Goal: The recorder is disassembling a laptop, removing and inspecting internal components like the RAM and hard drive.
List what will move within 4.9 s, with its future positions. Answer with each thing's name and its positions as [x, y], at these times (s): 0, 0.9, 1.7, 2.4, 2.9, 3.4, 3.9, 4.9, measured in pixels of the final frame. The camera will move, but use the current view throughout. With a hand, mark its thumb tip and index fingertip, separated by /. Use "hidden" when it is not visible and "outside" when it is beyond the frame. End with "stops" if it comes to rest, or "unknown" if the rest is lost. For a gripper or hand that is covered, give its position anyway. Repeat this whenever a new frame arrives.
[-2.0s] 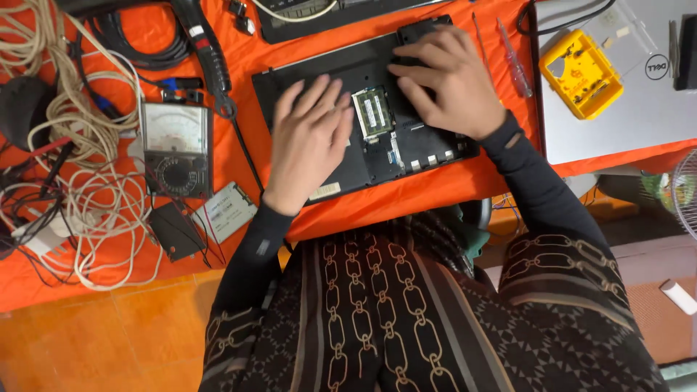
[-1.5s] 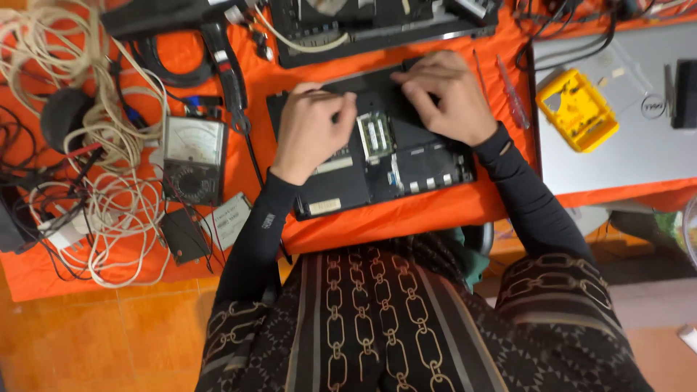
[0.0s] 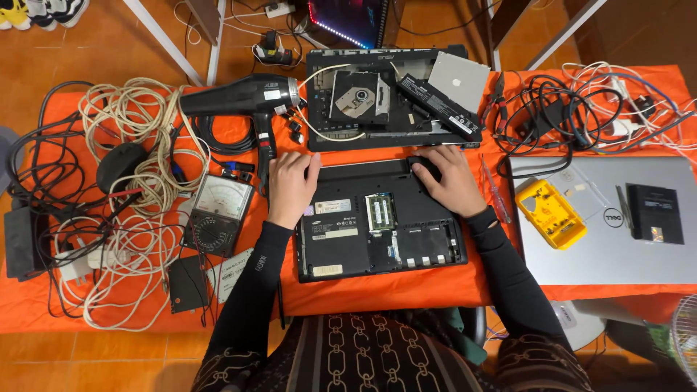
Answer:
left hand: [318, 157]/[309, 171] [318, 154]/[312, 162] [320, 157]/[317, 165] [319, 156]/[314, 165] [320, 155]/[313, 161] [321, 154]/[315, 159] [321, 156]/[315, 158] [329, 160]/[322, 159]

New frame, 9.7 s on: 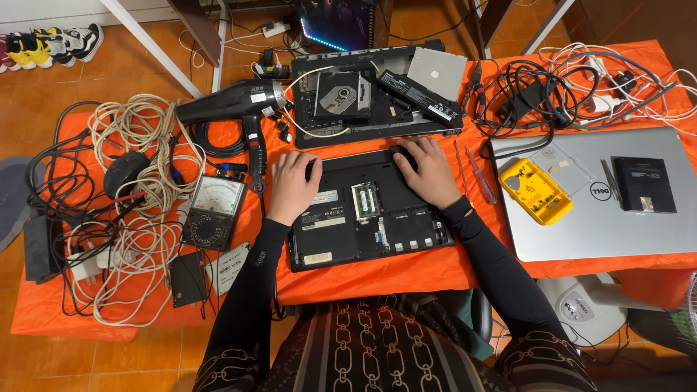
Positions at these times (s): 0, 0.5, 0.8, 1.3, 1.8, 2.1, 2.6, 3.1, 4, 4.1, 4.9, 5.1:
left hand: [319, 164]/[316, 162] [318, 164]/[316, 163] [319, 164]/[316, 163] [319, 165]/[316, 164] [346, 213]/[333, 193] [345, 215]/[333, 193] [374, 211]/[370, 191] [350, 219]/[360, 202] [284, 216]/[287, 198] [285, 218]/[286, 200] [291, 216]/[279, 198] [289, 213]/[278, 197]
right hand: [396, 158]/[400, 141] [397, 157]/[400, 142] [398, 158]/[400, 141] [400, 163]/[403, 144] [411, 182]/[410, 163] [408, 187]/[410, 168] [418, 194]/[414, 178] [422, 194]/[412, 183] [366, 202]/[369, 184] [405, 185]/[409, 167] [411, 187]/[421, 164] [409, 187]/[418, 160]

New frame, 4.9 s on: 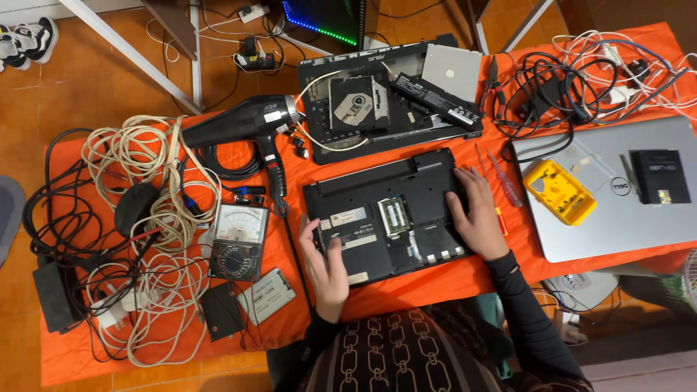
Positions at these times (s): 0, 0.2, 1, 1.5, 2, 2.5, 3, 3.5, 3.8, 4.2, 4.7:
right hand: [449, 196]/[457, 171] [446, 196]/[454, 168] [609, 177]/[630, 160] outside outside outside outside outside stops

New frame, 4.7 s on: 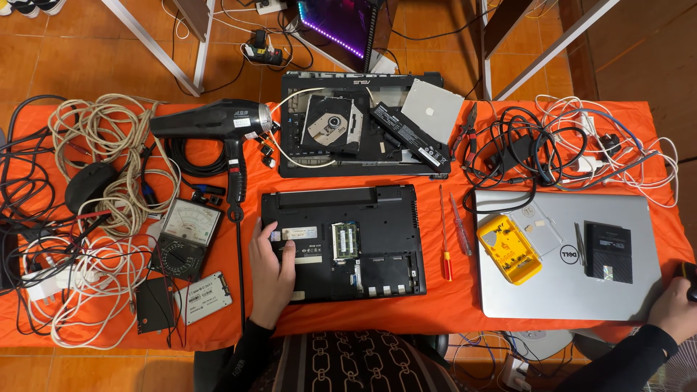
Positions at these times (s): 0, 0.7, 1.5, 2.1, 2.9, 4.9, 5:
black and yellow computer mouse: [692, 283] [691, 280] [692, 280] [691, 280] [688, 278] hidden [668, 298]
left hand: [290, 245]/[275, 225] [291, 244]/[278, 226] [292, 243]/[280, 225] [293, 243]/[282, 225] [295, 242]/[280, 222] [298, 228]/[277, 205] [299, 227]/[278, 203]
right hand: [681, 293]/[677, 292] [678, 293]/[686, 278] [680, 293]/[686, 278] [680, 291]/[682, 284] [677, 289]/[683, 275] [661, 249]/[653, 241] [612, 244]/[600, 241]

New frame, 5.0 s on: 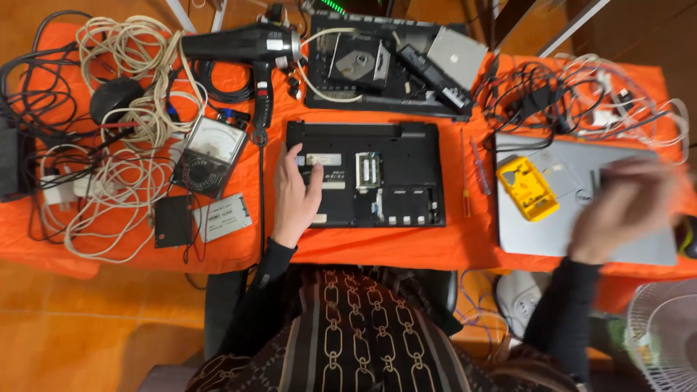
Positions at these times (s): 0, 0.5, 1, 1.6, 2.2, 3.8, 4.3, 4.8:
left hand: [319, 167]/[299, 146] [323, 167]/[311, 151] [330, 171]/[314, 149] [328, 169]/[318, 149] [323, 168]/[305, 143] [325, 168]/[311, 146] stops
right hand: [628, 190]/[616, 187] [400, 166]/[412, 147] [396, 168]/[409, 148] [397, 167]/[407, 149] [409, 175]/[418, 160] [408, 176]/[413, 163] [408, 175]/[413, 163] [409, 173]/[428, 154]

